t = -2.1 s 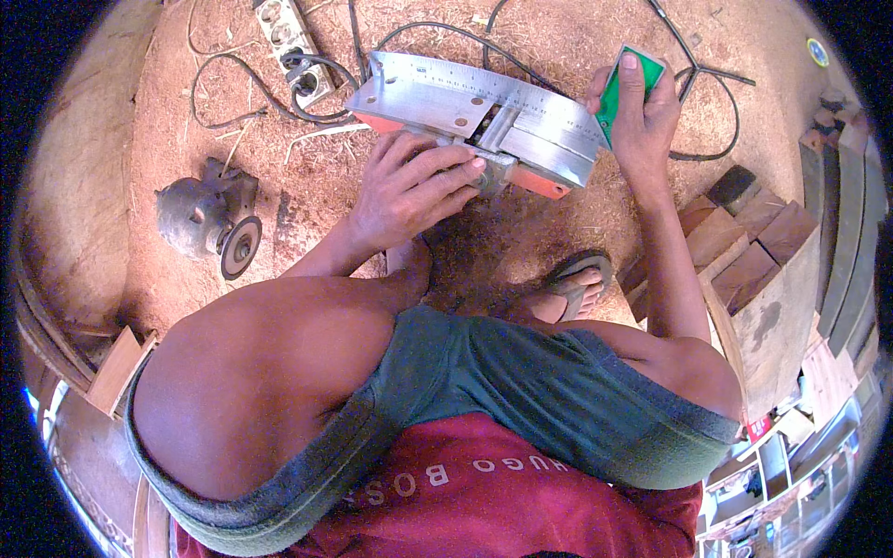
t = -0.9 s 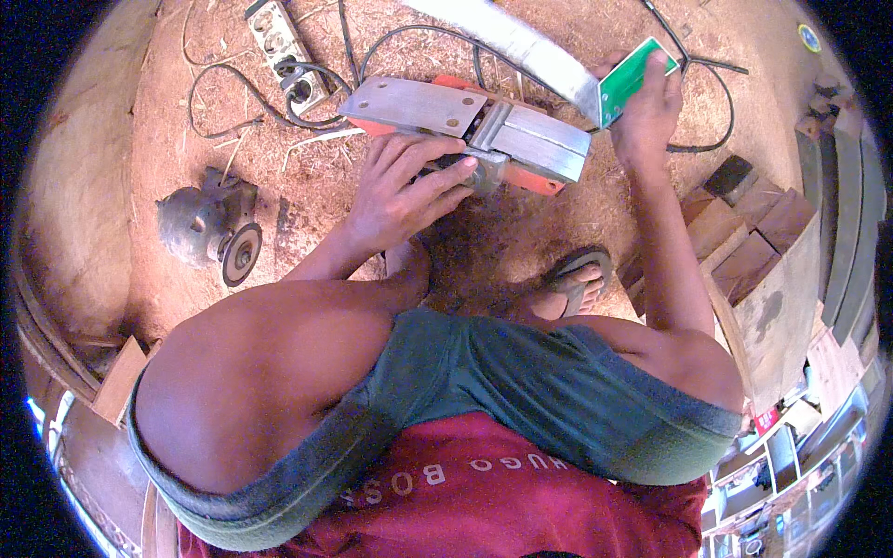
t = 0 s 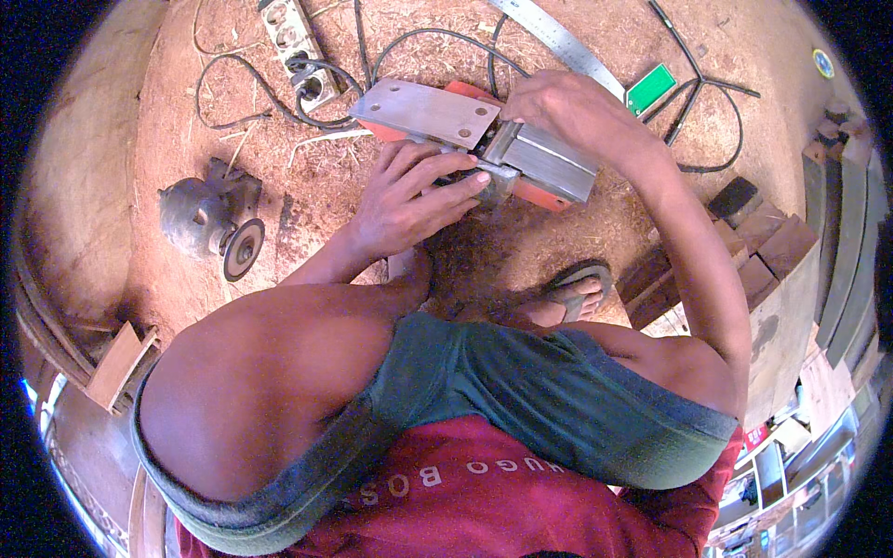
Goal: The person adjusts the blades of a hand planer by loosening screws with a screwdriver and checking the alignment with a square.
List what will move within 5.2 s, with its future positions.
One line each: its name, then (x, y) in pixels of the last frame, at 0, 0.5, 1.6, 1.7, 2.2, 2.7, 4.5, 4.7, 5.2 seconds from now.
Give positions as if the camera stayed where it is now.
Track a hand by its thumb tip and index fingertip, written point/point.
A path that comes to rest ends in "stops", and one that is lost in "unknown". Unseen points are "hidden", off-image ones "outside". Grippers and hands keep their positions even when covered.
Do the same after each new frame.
steel try square with green handle: (579, 56) (579, 56) (578, 58) (574, 58) (576, 53) (581, 60) (525, 105) stops
right hand: (524, 122)/(514, 116) (528, 123)/(512, 116) (635, 82)/(673, 77) (630, 78)/(667, 77) (627, 77)/(671, 75) (639, 81)/(685, 84) (622, 70)/(618, 68) stops

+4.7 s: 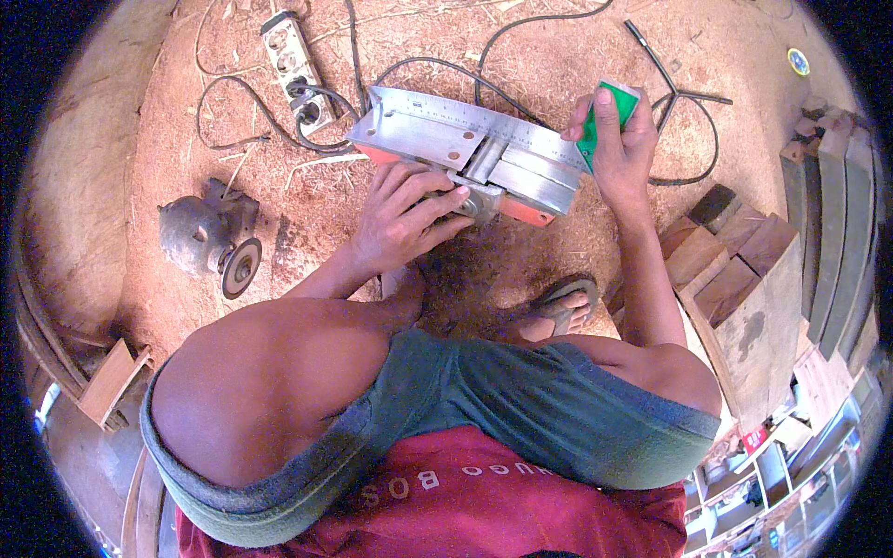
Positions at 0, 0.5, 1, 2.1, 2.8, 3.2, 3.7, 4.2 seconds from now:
right hand: (598, 91)/(595, 91) (597, 94)/(595, 94) (593, 88)/(581, 111) (597, 94)/(594, 97) stops

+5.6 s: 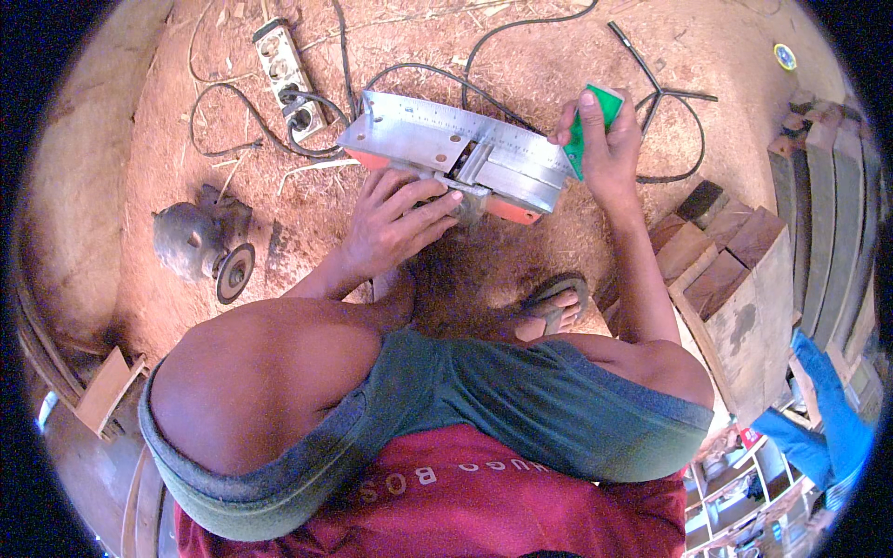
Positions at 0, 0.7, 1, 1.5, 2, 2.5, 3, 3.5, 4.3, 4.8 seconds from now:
steel try square with green handle: (500, 134) (502, 135) (505, 133) (505, 133) (492, 153) (491, 157) stops
right hand: (580, 92)/(583, 96) (565, 92)/(568, 101) (566, 92)/(570, 98) (600, 88)/(594, 96) (578, 99)/(573, 104) (574, 105)/(570, 111) (576, 113)/(571, 118) stops

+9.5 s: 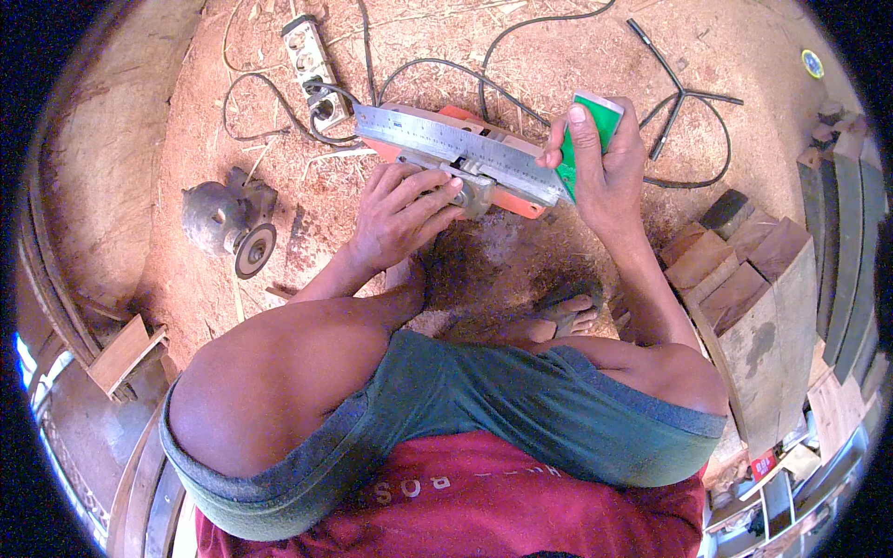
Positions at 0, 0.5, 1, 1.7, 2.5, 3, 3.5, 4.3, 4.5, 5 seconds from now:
steel try square with green handle: (488, 152) (489, 153) (488, 153) (508, 119) stops
right hand: (573, 104)/(574, 111) (572, 106)/(575, 110) (572, 107)/(575, 111) (618, 90)/(611, 98) (580, 77)/(579, 80) (583, 79)/(580, 84) stops

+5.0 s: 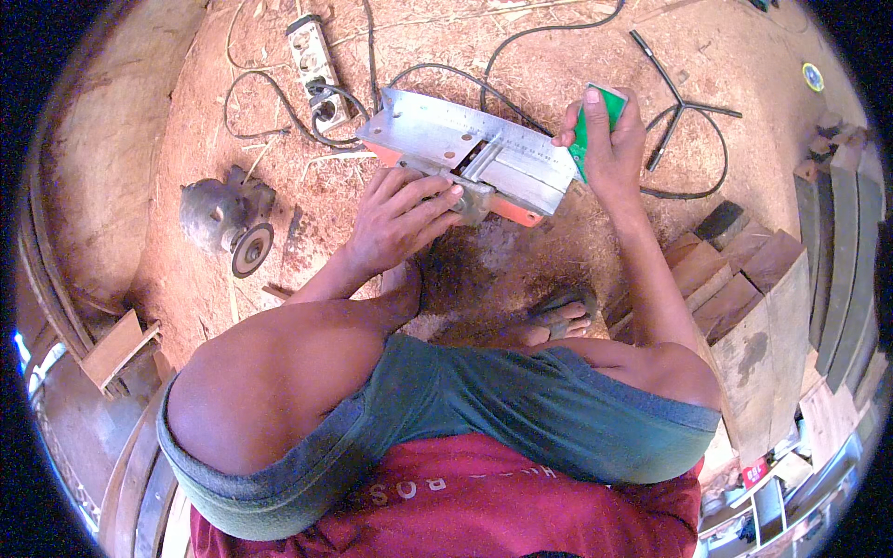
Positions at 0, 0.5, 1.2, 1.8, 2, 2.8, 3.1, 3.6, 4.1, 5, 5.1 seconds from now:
steel try square with green handle: (508, 133) (507, 131) (511, 131) (515, 131) (543, 73) (476, 43) stops
black Y-shaped socket wrench: (681, 103) (681, 103) (681, 103) (681, 103) (681, 103) (726, 86) (760, 50) (751, 77) (619, 41) (526, 51) (523, 59)
left hand: (449, 220)/(456, 194) (450, 220)/(456, 193) (448, 219)/(457, 195) (442, 221)/(455, 199) (444, 227)/(452, 191) (459, 227)/(447, 176) (469, 224)/(462, 193) (459, 216)/(472, 192) (461, 219)/(470, 193) (455, 215)/(477, 158) (456, 215)/(476, 158)
right hand: (589, 88)/(586, 97) (590, 88)/(585, 96) (586, 90)/(586, 96) (586, 91)/(584, 99) (619, 60)/(606, 59) (731, 64)/(736, 78) (743, 11)/(742, 23) (735, 26)/(728, 34) (590, 36)/(600, 12) (508, 67)/(501, 30) (507, 73)/(499, 36)

